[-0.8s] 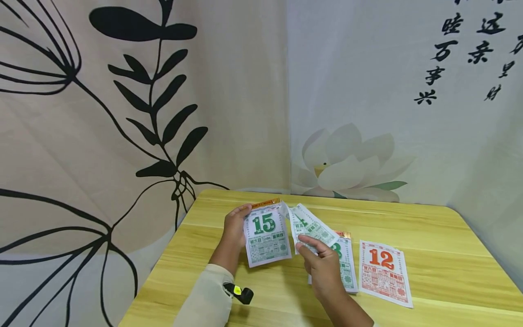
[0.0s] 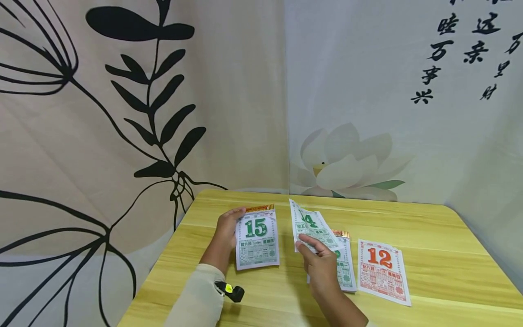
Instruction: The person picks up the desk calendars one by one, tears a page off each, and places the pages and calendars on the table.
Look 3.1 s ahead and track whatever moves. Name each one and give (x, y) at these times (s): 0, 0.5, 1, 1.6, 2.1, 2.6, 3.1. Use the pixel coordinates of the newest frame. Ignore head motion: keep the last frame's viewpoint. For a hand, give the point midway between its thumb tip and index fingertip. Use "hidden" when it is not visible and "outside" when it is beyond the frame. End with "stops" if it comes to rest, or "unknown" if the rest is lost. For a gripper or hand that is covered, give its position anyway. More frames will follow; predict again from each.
tear-off calendar with green 15: (257, 238) (252, 240) (249, 242) (247, 245) stops
calendar page with green 14: (311, 230) (302, 238) (294, 246) (289, 249) (287, 251) stops
right hand: (292, 238) (280, 242) (274, 247) (269, 251) (268, 254) (264, 264) (264, 267)

